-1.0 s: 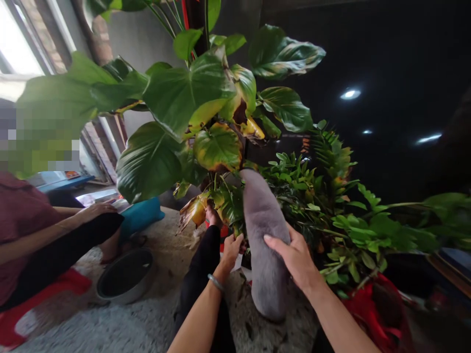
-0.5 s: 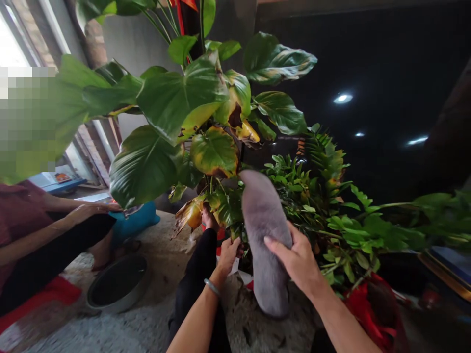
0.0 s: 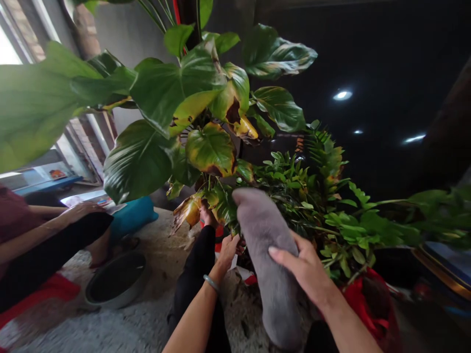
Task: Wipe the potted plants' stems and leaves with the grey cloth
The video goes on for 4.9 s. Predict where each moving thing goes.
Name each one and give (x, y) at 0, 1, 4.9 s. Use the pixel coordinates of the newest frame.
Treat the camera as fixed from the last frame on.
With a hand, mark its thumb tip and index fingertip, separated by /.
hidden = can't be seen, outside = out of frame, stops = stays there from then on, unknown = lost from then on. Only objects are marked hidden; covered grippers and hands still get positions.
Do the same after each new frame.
grey cloth: (271, 263) (300, 279) hidden
right hand: (269, 251)/(263, 241) (301, 266)/(298, 257) unknown

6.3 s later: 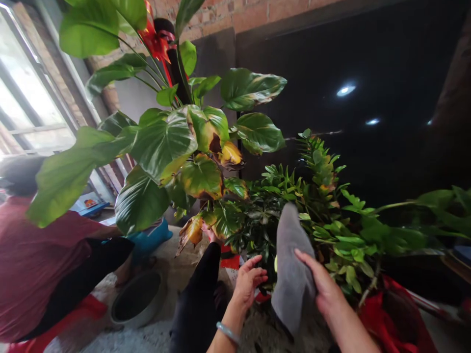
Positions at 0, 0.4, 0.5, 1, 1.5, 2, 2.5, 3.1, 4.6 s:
grey cloth: (293, 269) (300, 239) (285, 257) (270, 241) (269, 248) (284, 264) (262, 299) (297, 255) (248, 309)
right hand: (297, 252)/(293, 256) (298, 244)/(296, 244) (289, 252)/(286, 252) (270, 246)/(269, 246) (269, 240)/(269, 240) (284, 256)/(282, 252) (254, 296)/(258, 274) (292, 251)/(295, 248) (263, 330)/(255, 291)

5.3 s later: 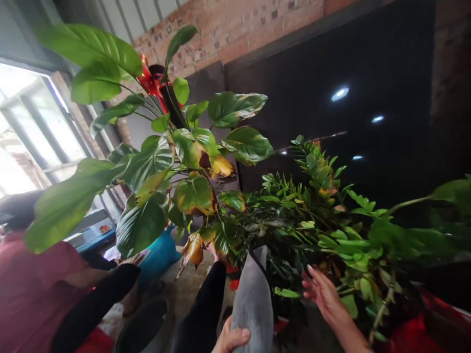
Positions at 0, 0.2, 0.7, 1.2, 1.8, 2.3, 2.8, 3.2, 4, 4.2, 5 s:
grey cloth: (252, 306) (257, 303) (264, 297) (263, 305) (264, 300) (261, 299) (249, 312) (250, 318) (260, 296) (267, 273) (266, 242)
left hand: (247, 328)/(251, 318) (249, 322)/(252, 309) (268, 276)/(271, 267) (266, 293)/(266, 279) (269, 291)/(272, 279) (261, 297)/(263, 276) (247, 312)/(248, 293) (253, 307)/(254, 289) (264, 300)/(264, 273) (272, 282)/(263, 268) (269, 240)/(261, 229)
right hand: (306, 265)/(310, 269) (305, 261)/(308, 267) (309, 271)/(316, 279) (310, 274)/(314, 277) (311, 277)/(314, 279) (311, 277)/(311, 280) (310, 279)/(311, 280) (308, 280)/(310, 281) (310, 280)/(310, 282) stops

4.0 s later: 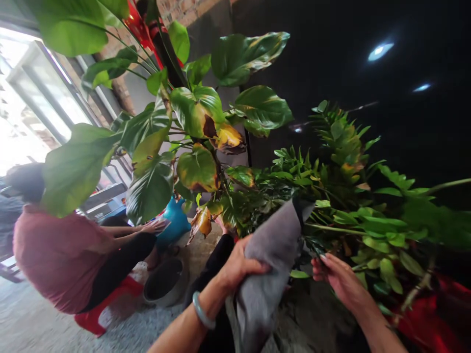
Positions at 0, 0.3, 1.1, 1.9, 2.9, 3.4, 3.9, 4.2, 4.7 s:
grey cloth: (266, 269) (273, 247) (276, 219) (280, 279) (248, 282) (246, 253) (247, 245) (235, 271) (277, 257)
left hand: (271, 273)/(271, 248) (278, 256)/(269, 243) (279, 217)/(270, 205) (283, 287)/(278, 269) (251, 272)/(246, 262) (251, 244)/(247, 238) (251, 246)/(247, 236) (242, 264)/(242, 248) (278, 260)/(277, 239)

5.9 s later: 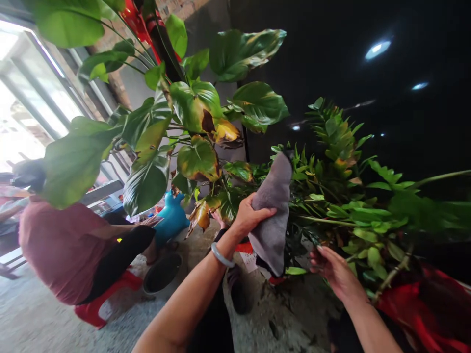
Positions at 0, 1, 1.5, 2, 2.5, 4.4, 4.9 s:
grey cloth: (272, 214) (249, 200) (232, 212) (241, 273) (252, 296) (275, 248) (271, 232)
left hand: (277, 217)/(271, 207) (252, 206)/(244, 194) (234, 204)/(230, 196) (245, 243)/(243, 238) (262, 281)/(265, 271) (271, 259)/(275, 244) (269, 247)/(271, 230)

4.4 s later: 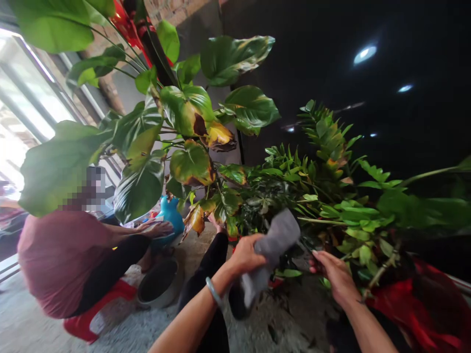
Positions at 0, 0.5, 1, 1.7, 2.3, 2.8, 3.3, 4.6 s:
grey cloth: (271, 250) (266, 234) (237, 212) (239, 270) (256, 277) (271, 256) (278, 229) (277, 234)
left hand: (266, 261)/(271, 246) (264, 249)/(266, 232) (239, 210)/(234, 203) (243, 256)/(240, 249) (257, 267)/(253, 257) (271, 265)/(271, 247) (281, 234)/(280, 220) (275, 235)/(275, 216)

